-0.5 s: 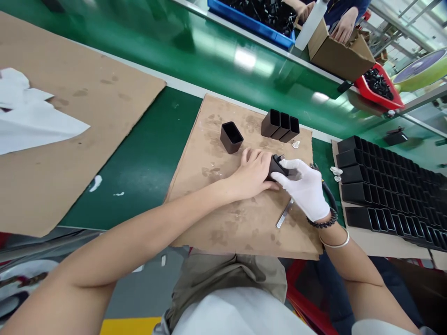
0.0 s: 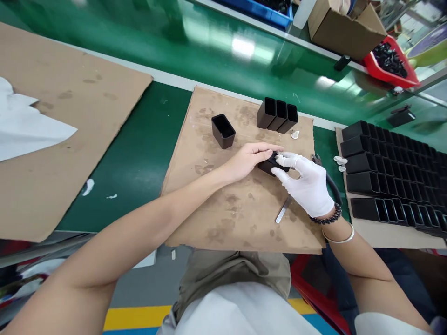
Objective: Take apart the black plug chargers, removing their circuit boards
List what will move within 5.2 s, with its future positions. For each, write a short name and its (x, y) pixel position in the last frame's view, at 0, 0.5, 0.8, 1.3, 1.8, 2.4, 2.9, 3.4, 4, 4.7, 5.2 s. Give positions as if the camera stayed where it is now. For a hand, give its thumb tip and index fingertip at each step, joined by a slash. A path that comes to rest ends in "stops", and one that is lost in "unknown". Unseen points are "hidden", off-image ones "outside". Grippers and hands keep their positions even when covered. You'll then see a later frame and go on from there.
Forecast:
black plug charger: (272, 163) (276, 162) (280, 158) (280, 163) (279, 161) (287, 154) (285, 154) (324, 138) (288, 159) (279, 161) (271, 161)
left hand: (274, 151)/(286, 152) (271, 152)/(282, 153) (274, 150)/(290, 142) (278, 150)/(287, 148) (273, 151)/(281, 153) (274, 140)/(278, 145) (281, 150)/(275, 153) (270, 138)/(269, 143) (275, 160)/(275, 147) (277, 168)/(275, 159) (274, 171)/(275, 148)
right hand: (273, 168)/(272, 161) (272, 166)/(269, 160) (273, 163)/(271, 160) (275, 163)/(276, 160) (277, 168)/(278, 162) (293, 146)/(282, 148) (282, 155)/(271, 150) (300, 152)/(298, 146) (286, 164)/(291, 152) (281, 166)/(276, 157) (274, 172)/(267, 160)

